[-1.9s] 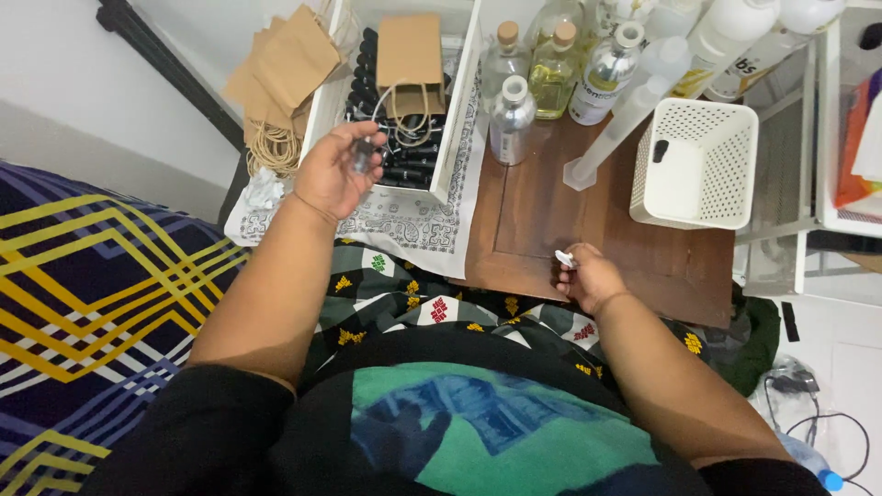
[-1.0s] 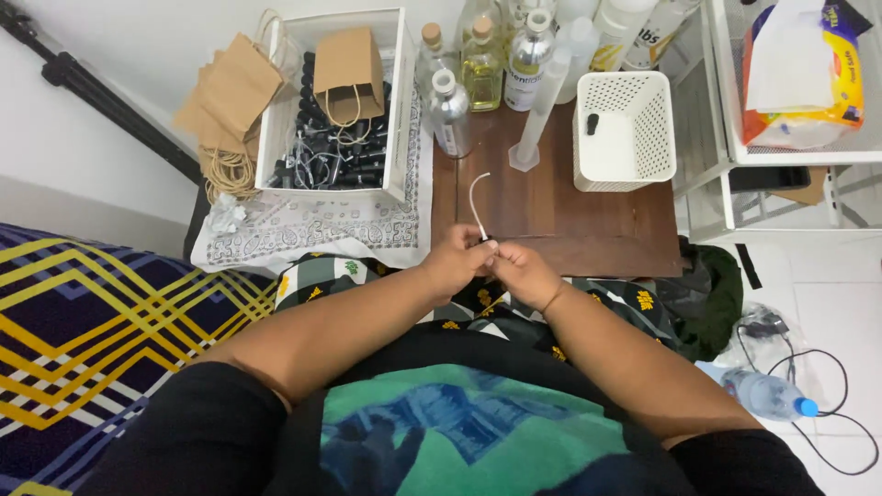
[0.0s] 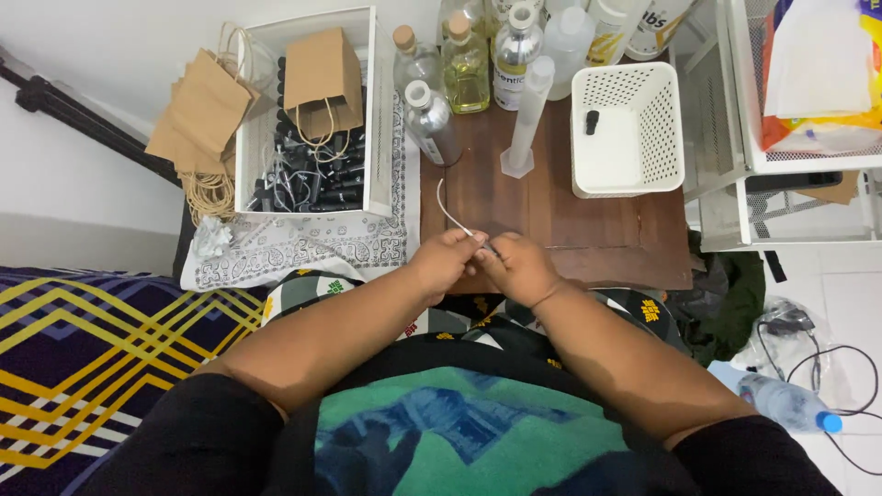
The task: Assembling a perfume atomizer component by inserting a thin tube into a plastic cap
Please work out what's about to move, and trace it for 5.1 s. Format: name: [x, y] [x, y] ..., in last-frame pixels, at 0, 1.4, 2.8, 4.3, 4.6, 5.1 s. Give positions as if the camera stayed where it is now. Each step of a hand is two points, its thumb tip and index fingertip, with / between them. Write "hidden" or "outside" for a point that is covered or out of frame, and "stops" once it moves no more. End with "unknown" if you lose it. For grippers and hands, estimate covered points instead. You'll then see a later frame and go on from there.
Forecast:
black spray pump with thin tube: [481, 242] [467, 206] stops
small clear plastic cap: hidden hidden [347, 365] [373, 343] [394, 355] [401, 361]
twisted white tissue: hidden [508, 253] [425, 343] [391, 372] [391, 388] [406, 383]
left hand: [479, 236]/[484, 237] [473, 252]/[474, 247] [359, 386]/[366, 347] [385, 356]/[397, 333] [407, 366]/[414, 342] [410, 387]/[413, 352]
right hand: [478, 254]/[493, 258] [486, 251]/[490, 250] [425, 356]/[406, 325] [398, 376]/[387, 366] [400, 388]/[389, 380] [406, 380]/[407, 375]

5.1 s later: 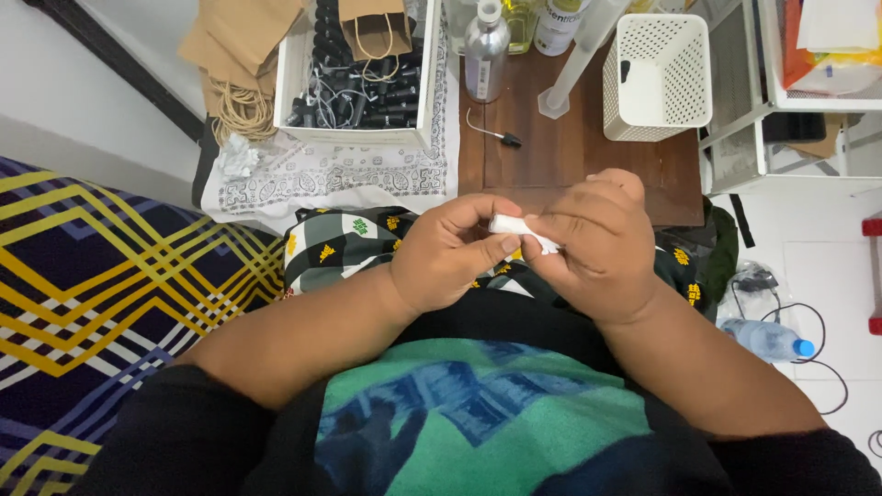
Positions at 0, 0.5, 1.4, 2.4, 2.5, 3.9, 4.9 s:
left hand: [514, 245]/[513, 218] [493, 207]/[502, 203] [490, 203]/[496, 206] [493, 203]/[499, 204] [499, 209]/[502, 199] [509, 223]/[495, 209] [499, 215]/[504, 195]

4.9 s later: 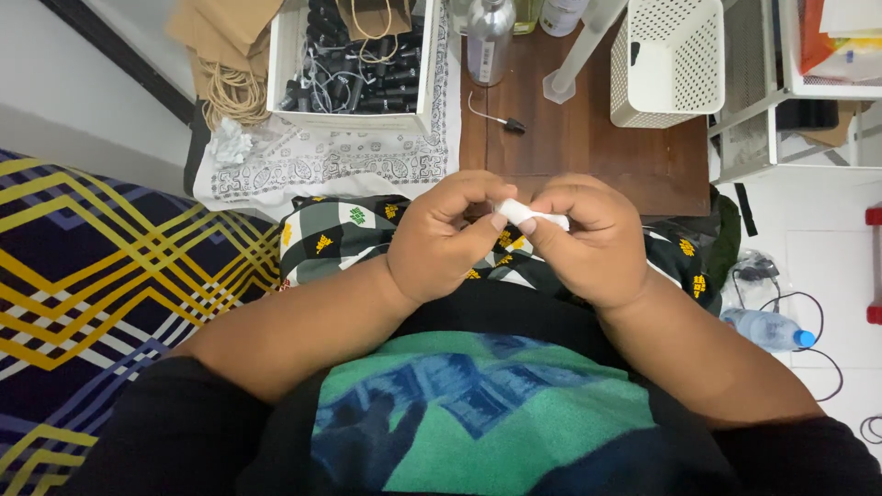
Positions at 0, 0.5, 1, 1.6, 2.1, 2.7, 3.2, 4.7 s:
small clear plastic cap: [510, 211] [510, 208] [504, 206] [505, 203] [504, 199] [487, 194] [495, 201] [510, 198]
twisted white tissue: [532, 216] [533, 216] [527, 214] [528, 213] [526, 212] [536, 209] [546, 212] [549, 203]
left hand: [504, 209]/[510, 189] [502, 207]/[510, 189] [502, 207]/[509, 191] [496, 205]/[510, 188] [497, 203]/[490, 205] [485, 196]/[493, 174] [491, 205]/[506, 179] [510, 207]/[510, 179]
right hand: [521, 218]/[533, 217] [521, 214]/[535, 216] [514, 214]/[524, 215] [515, 214]/[527, 216] [516, 211]/[525, 210] [534, 215]/[545, 212] [530, 217]/[549, 214] [536, 205]/[538, 184]

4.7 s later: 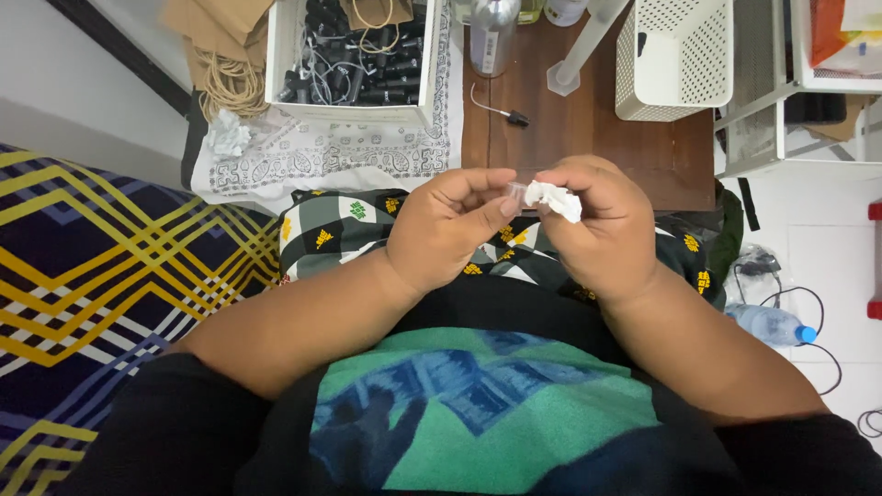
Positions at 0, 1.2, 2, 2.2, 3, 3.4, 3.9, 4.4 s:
small clear plastic cap: [514, 194] [509, 194] [515, 184] [504, 175] [531, 179] [675, 61] hidden hidden
twisted white tissue: [554, 200] [550, 196] [530, 221] [539, 200] [496, 210] [488, 183] [482, 151] [481, 148]
left hand: [515, 203]/[514, 175] [502, 200]/[509, 175] [503, 191]/[510, 161] [500, 184]/[499, 146] [527, 173]/[530, 170] [498, 170]/[503, 152] [491, 139]/[483, 131] [490, 137]/[484, 128]
right hand: [541, 202]/[543, 180] [540, 196]/[540, 176] [521, 214]/[522, 195] [532, 196]/[536, 177] [527, 188]/[533, 166] [672, 71]/[681, 55] [643, 49]/[628, 55] [647, 52]/[637, 43]

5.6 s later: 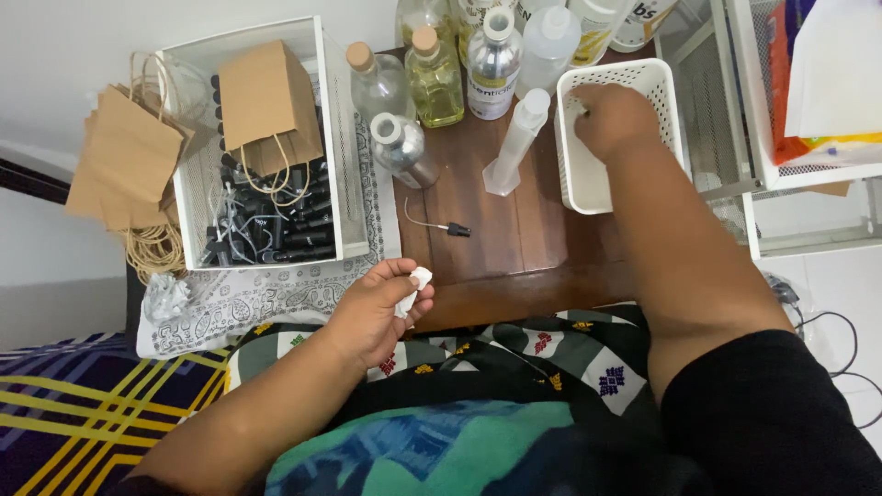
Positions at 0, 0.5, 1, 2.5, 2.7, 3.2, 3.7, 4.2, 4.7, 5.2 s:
black spray pump with thin tube: [455, 229] [455, 229] [455, 220] [412, 439] [424, 431] [437, 418] [435, 418] [444, 409] stops
twisted white tissue: [412, 291] [444, 297] hidden [445, 478] [451, 461] [453, 436] stops
left hand: [419, 278]/[412, 267] [440, 302]/[427, 284] [386, 324]/[386, 312] [401, 401]/[388, 384] [416, 403]/[400, 376] [424, 400]/[416, 375] [423, 398]/[420, 375] [428, 401]/[423, 373] stops
right hand: [590, 119]/[573, 92] [464, 303]/[447, 263] [469, 232]/[472, 227] outside/[390, 437] [399, 493]/[405, 424] [404, 461]/[398, 414] [409, 449]/[407, 398] [409, 449]/[407, 401] [418, 445]/[414, 393] [410, 445]/[412, 402]

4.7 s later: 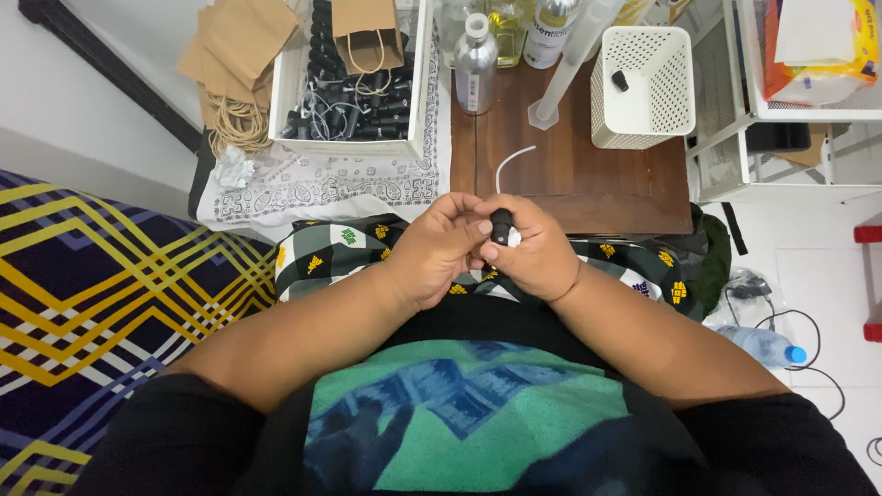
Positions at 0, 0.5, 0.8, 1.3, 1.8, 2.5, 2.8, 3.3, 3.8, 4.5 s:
black spray pump with thin tube: [502, 222] [503, 221] [500, 226] [467, 226] [491, 212] [483, 214] [491, 223] [492, 230] [498, 243] [485, 228]
twisted white tissue: [513, 237] [515, 234] [511, 238] [527, 227] [490, 197] [478, 206] [494, 205] [525, 185] [566, 156] [488, 211]
left hand: [487, 223]/[481, 210] [489, 223]/[481, 211] [487, 219]/[483, 208] [466, 216]/[481, 205] [482, 214]/[487, 223] [477, 216]/[486, 220] [484, 228]/[490, 232] [484, 240]/[495, 244] [485, 250]/[499, 254] [480, 229]/[481, 247]
right hand: [481, 243]/[483, 203] [475, 242]/[481, 210] [471, 249]/[480, 217] [492, 243]/[510, 182] [487, 217]/[503, 197] [473, 221]/[466, 210] [490, 211]/[488, 208] [525, 187]/[523, 187] [564, 157]/[562, 156] [483, 222]/[481, 220]

